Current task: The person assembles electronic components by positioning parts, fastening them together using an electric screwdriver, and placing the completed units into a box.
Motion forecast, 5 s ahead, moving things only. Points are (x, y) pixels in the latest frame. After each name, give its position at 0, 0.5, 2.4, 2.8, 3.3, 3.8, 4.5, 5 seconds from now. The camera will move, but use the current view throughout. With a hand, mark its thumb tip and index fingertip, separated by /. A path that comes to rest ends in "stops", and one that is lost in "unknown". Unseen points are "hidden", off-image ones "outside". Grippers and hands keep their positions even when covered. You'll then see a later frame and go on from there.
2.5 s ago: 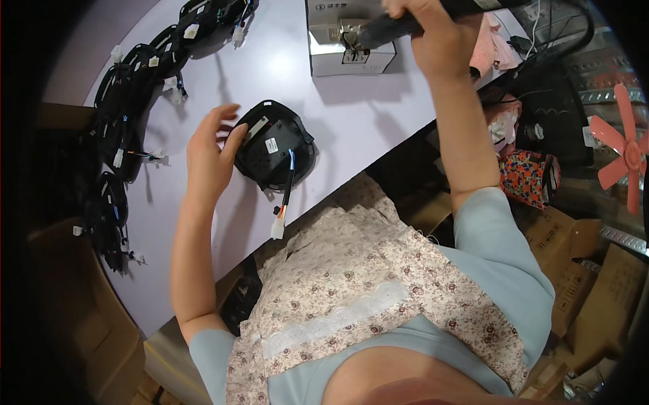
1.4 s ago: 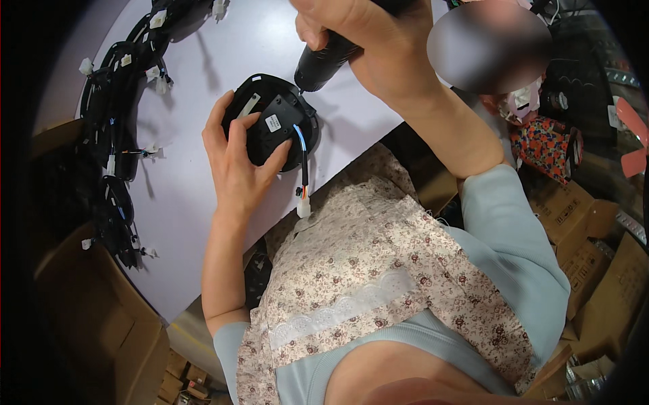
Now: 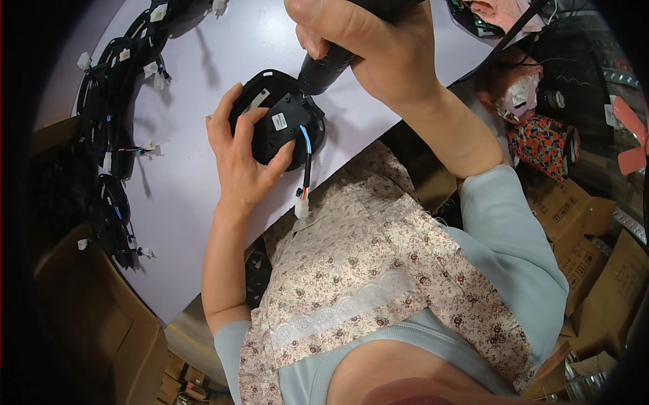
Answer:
black electric screwdriver: (360, 22) (343, 20) (218, 102) (199, 102) (195, 120) outside outside outside
black plastic housing with wired module: (278, 119) (278, 118) (282, 117) (281, 121) (280, 138) (262, 289) hidden hidden
black plastic housing with wired module: hidden hidden hidden hidden hidden hidden (93, 231) (100, 205)
left hand: (286, 144)/(265, 114) (287, 143)/(265, 112) (286, 149)/(252, 123) (289, 147)/(253, 126) (286, 162)/(247, 133) (261, 293)/(258, 293) (130, 257)/(123, 254) (98, 219)/(97, 218)
right hand: (292, 14)/outside (270, 37)/(276, 13) (196, 108)/(178, 79) (186, 152)/(183, 116) (190, 194)/(170, 158) unknown

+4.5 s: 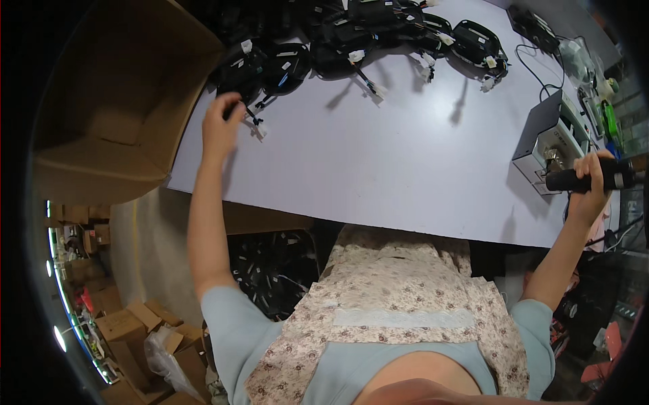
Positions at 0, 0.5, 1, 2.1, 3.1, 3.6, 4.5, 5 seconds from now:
black electric screwdriver: (593, 177) (590, 200) (583, 203) (550, 192) (544, 163) (570, 188) (558, 175) (510, 151)
black plastic housing with wired module: (246, 54) (255, 53) (302, 93) (464, 177) (461, 177) (460, 175) stops
left hand: (240, 108)/(237, 99) (236, 57)/(233, 56) (279, 72)/(276, 67) (445, 195)/(458, 168) (446, 191)/(452, 168) (442, 192)/(454, 165) (437, 196)/(438, 165) (440, 196)/(441, 165)
right hand: (591, 160)/(595, 154) (591, 185)/(594, 180) (589, 190)/(594, 180) (549, 167)/(554, 159) (522, 180)/(543, 148) (550, 165)/(558, 149) (566, 157)/(571, 149) (477, 141)/(486, 124)

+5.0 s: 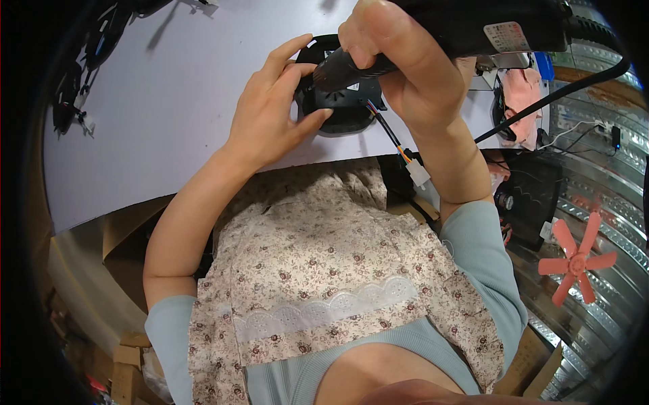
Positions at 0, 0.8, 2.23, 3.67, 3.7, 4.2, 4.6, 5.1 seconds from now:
black electric screwdriver: (441, 35) (521, 79) (521, 97) (516, 106) (512, 104) (493, 95) (485, 64) (547, 105)
black plastic housing with wired module: (340, 85) (285, 103) hidden hidden hidden hidden hidden hidden
black plastic housing with wired module: (66, 103) (66, 103) (78, 159) (343, 79) stops
left hand: (321, 112)/(314, 72) (280, 139)/(261, 98) (60, 148)/(61, 147) (337, 112)/(340, 69) stops
right hand: (366, 19)/outside (557, 85)/(561, 53) (541, 89)/(545, 79) (533, 73)/(532, 66) (526, 69)/(527, 64) (488, 58)/(494, 51) (457, 57)/(474, 32) (585, 93)/(588, 91)

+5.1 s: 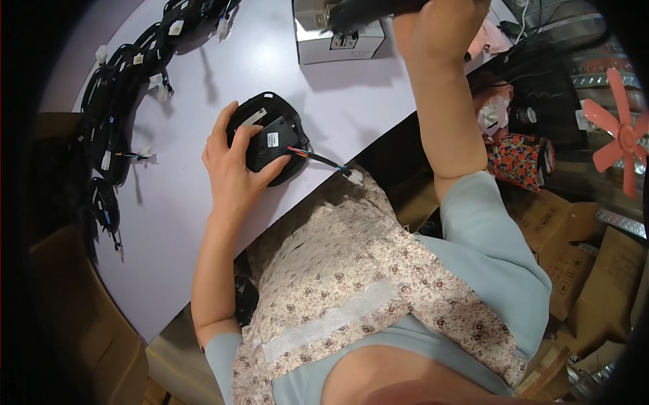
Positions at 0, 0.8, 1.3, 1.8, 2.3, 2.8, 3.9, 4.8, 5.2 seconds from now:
black electric screwdriver: (401, 4) (348, 20) (215, 108) (199, 139) (309, 73) (314, 83) (390, 33) (420, 48) (433, 45)
black plastic housing with wired module: (267, 139) (266, 138) (269, 143) (273, 144) (264, 141) (264, 141) (227, 344) hidden hidden
black plastic housing with wired module: (104, 205) (104, 205) (104, 205) (104, 205) (104, 205) (104, 205) (104, 205) (103, 204) (128, 225)
left hand: (280, 160)/(260, 132) (274, 169)/(242, 139) (275, 163)/(244, 146) (278, 169)/(247, 141) (267, 170)/(244, 146) (267, 171)/(241, 146) (233, 342)/(240, 348) (110, 217)/(99, 188) (135, 238)/(120, 215)
right hand: outside outside (177, 143)/(178, 124) (181, 183)/(173, 161) (261, 49)/(264, 25) (268, 65)/(273, 52) (394, 10)/outside (425, 23)/(418, 9) (428, 24)/(431, 9)

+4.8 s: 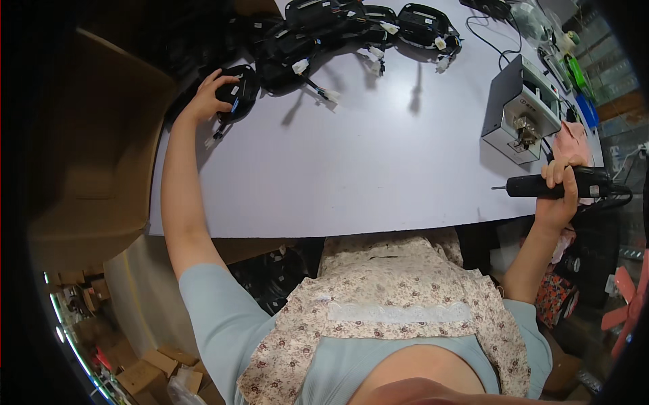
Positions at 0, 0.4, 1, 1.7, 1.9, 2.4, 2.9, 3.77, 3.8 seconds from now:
black electric screwdriver: (558, 184) (563, 186) (556, 146) (515, 170) (500, 163) (488, 159) (486, 136) (556, 141) (550, 138)
black plastic housing with wired module: (234, 93) (246, 130) (403, 168) (412, 168) (412, 167) (413, 169) (412, 167) (434, 171) (431, 171)
left hand: (223, 109)/(234, 78) (236, 146)/(239, 116) (388, 185)/(396, 153) (402, 186)/(406, 155) (403, 187)/(408, 156) (405, 188)/(411, 157) (404, 186)/(407, 152) (413, 197)/(414, 158) (410, 196)/(412, 158)
right hand: (568, 172)/(569, 161) (568, 173)/(573, 164) (549, 126)/(557, 118) (520, 140)/(512, 128) (493, 136)/(496, 116) (480, 133)/(483, 121) (463, 151)/(473, 127) (557, 114)/(561, 114) (553, 106)/(558, 106)

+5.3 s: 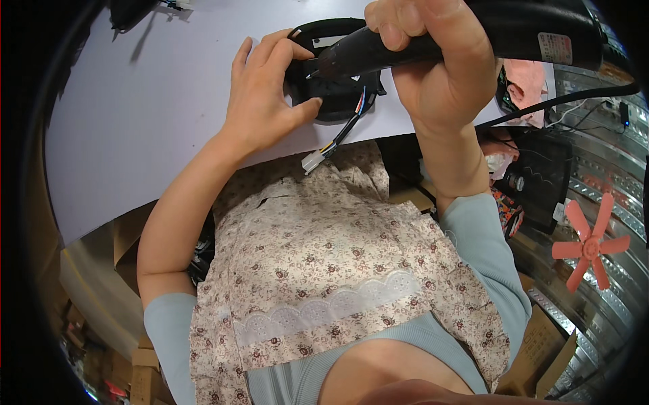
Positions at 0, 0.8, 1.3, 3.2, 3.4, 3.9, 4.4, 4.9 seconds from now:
black electric screwdriver: hidden (462, 39) (442, 31) (560, 66) (547, 56) (530, 97) (531, 98) (537, 122)
black plastic housing with wired module: (334, 71) (339, 75) (335, 73) (191, 192) hidden hidden hidden hidden
left hand: (311, 101)/(306, 55) (313, 100)/(315, 59) (315, 102)/(309, 60) (167, 228)/(157, 227) (126, 219)/(116, 216) unknown

